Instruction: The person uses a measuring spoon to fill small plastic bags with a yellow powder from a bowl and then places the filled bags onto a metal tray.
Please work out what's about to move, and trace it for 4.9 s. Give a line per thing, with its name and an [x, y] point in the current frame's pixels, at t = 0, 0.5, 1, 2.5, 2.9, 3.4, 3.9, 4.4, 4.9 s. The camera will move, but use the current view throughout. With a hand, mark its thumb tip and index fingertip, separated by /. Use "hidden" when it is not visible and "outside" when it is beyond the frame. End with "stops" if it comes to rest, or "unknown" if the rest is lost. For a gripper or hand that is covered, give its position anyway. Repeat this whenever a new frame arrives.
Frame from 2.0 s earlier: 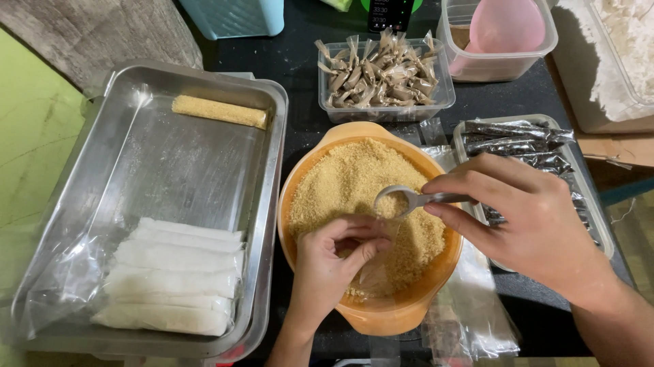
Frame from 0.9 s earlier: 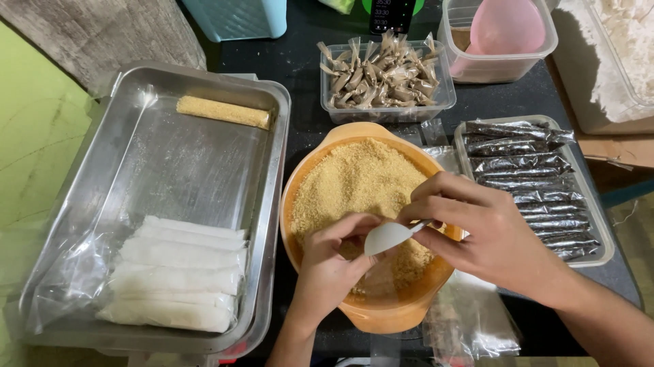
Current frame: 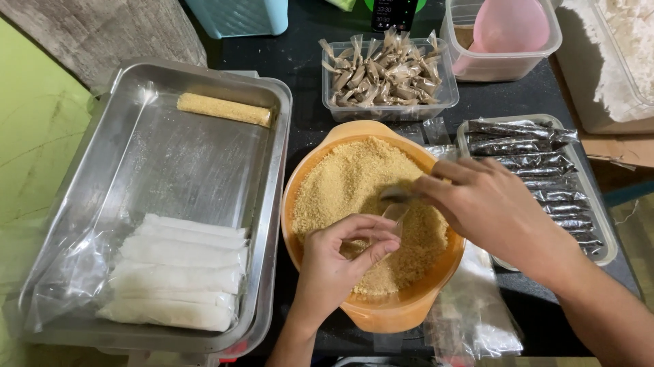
gray measuring spoon: [406, 195] [421, 185] [430, 183] [422, 175] [395, 200] [409, 191] [421, 184] [415, 187] [409, 197]
right hand: [422, 202]/[399, 186] [437, 191]/[426, 179] [446, 197]/[441, 176] [443, 187]/[433, 169] [415, 205]/[394, 189] [432, 195]/[413, 187] [438, 191]/[424, 173] [439, 192]/[429, 178] [435, 197]/[426, 190]

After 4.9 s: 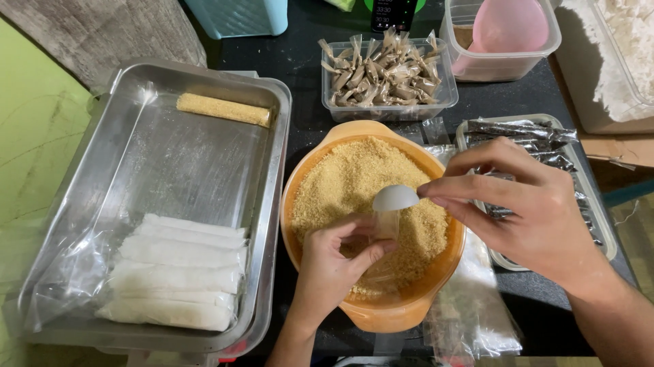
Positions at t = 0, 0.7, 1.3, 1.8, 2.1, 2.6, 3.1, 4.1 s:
gray measuring spoon: [409, 197] [391, 207] [412, 188] [422, 184] [419, 187] [418, 178] [405, 215] [416, 187]
right hand: [435, 197]/[426, 190] [421, 211]/[397, 193] [436, 188]/[416, 178] [439, 189]/[432, 172] [439, 192]/[435, 179] [438, 186]/[434, 173] [415, 221]/[403, 213] [433, 196]/[425, 176]

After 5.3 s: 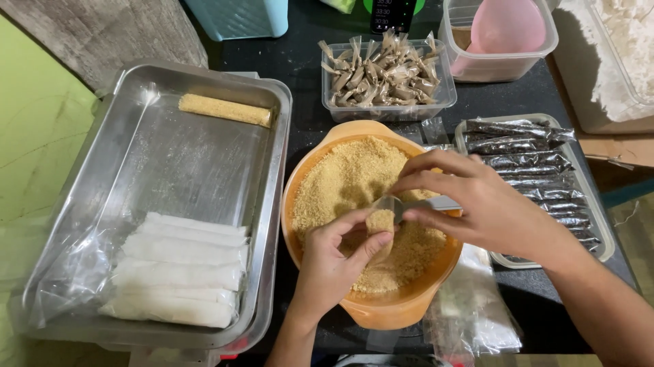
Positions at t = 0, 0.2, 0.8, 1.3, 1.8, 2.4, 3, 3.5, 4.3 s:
narrow clear plastic bag: [379, 236] [381, 242] [393, 224] [388, 221] [382, 218] [383, 207] [375, 201] [374, 203] [438, 276]
left hand: [388, 241]/[383, 211] [390, 241]/[388, 217] [397, 249]/[398, 232] [393, 247]/[394, 229] [394, 246]/[392, 228] [389, 240]/[385, 216] [391, 242]/[388, 220] [390, 239]/[385, 217] [370, 228]/[372, 212]
right hand: [406, 218]/[390, 194] [395, 220]/[381, 208] [405, 164]/[403, 167] [398, 181]/[380, 166] [397, 189]/[368, 162] [421, 170]/[385, 140] [406, 187]/[368, 158] [400, 198]/[368, 179] [454, 255]/[426, 259]

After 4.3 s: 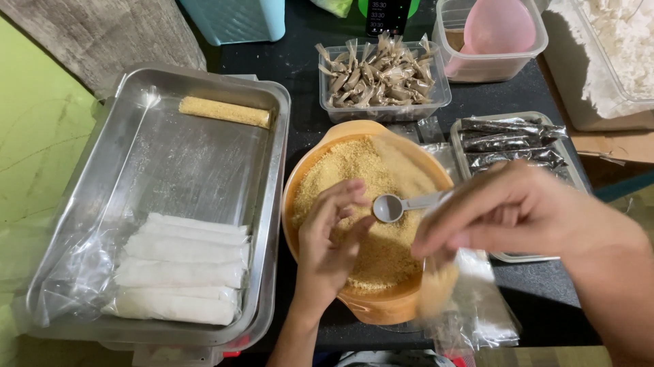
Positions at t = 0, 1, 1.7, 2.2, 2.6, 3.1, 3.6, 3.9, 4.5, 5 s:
gray measuring spoon: [413, 204] [413, 204] [413, 204] [413, 204] [413, 204] [413, 204] [405, 205] [395, 180] [400, 205] [413, 171]
narrow clear plastic bag: [434, 260] [385, 269] [389, 272] stops
left hand: [368, 219]/[370, 204] [328, 221]/[367, 185] [362, 225]/[370, 184] [364, 211]/[372, 201] [377, 222]/[377, 214] [390, 232]/[384, 227] [388, 230]/[384, 222] [380, 221]/[377, 217] [383, 222]/[379, 218] [387, 230]/[384, 215]
right hand: [449, 240]/[422, 244] [383, 246]/[361, 230] [389, 237]/[362, 211] [392, 267]/[378, 265] [391, 255]/[381, 259] [395, 218]/[387, 213] [411, 213]/[403, 193] [439, 183]/[408, 170] [408, 205]/[393, 195] [423, 181]/[415, 165]

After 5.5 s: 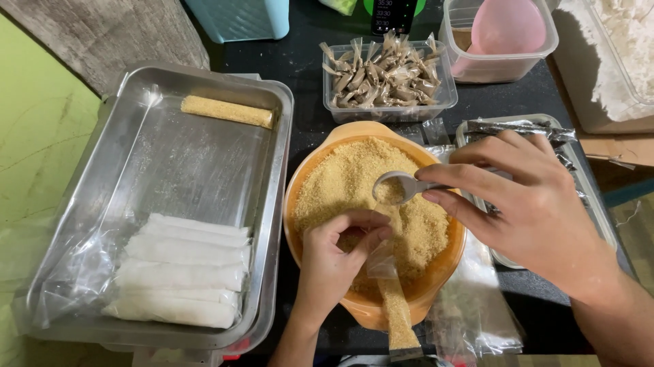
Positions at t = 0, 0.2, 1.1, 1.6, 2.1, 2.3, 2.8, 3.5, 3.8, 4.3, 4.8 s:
gray measuring spoon: [414, 186] [411, 190] [393, 200] [414, 195] [419, 189] [420, 191] [414, 193] [407, 195] [396, 211] [412, 192] [416, 187]
right hand: [426, 192]/[425, 178] [424, 192]/[422, 182] [435, 207]/[400, 192] [430, 201]/[416, 190] [429, 201]/[428, 175] [431, 195]/[436, 180] [431, 195]/[434, 182] [438, 202]/[415, 186] [415, 216]/[400, 200] [428, 197]/[414, 185] [431, 192]/[427, 180]

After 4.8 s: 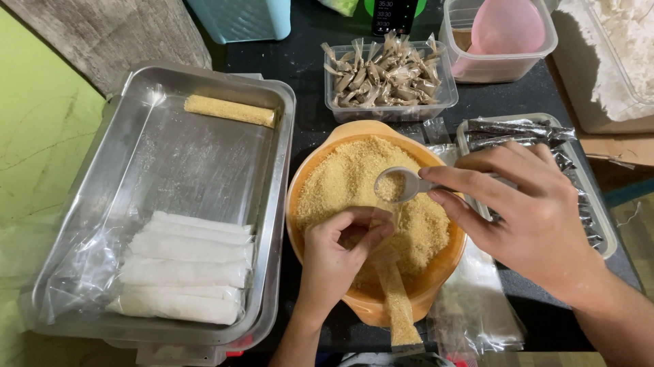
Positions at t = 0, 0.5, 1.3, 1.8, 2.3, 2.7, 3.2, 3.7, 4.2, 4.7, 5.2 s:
gray measuring spoon: [417, 183] [415, 189] [407, 212] [422, 212] stops
narrow clear plastic bag: [390, 275] [391, 276] [391, 278] [389, 266] [388, 272] [387, 256] [381, 214] [385, 189] [389, 184] [405, 262] [400, 284]
left hand: [391, 231]/[390, 219] [390, 232]/[389, 218] [391, 231]/[390, 217] [392, 232]/[391, 220] [388, 229]/[386, 225] [394, 238]/[394, 226] [395, 236]/[399, 222] [400, 243]/[394, 236] [397, 241]/[390, 209] [349, 221]/[372, 195] [368, 219]/[378, 211]
right hand: [432, 188]/[428, 177] [430, 193]/[431, 180] [417, 225]/[406, 203] [400, 178]/[396, 181] [404, 224]/[368, 203] [407, 216]/[372, 196] [405, 197]/[371, 177] [411, 179]/[378, 169] [409, 186]/[375, 173] [415, 250]/[386, 250] [385, 248]/[370, 243]

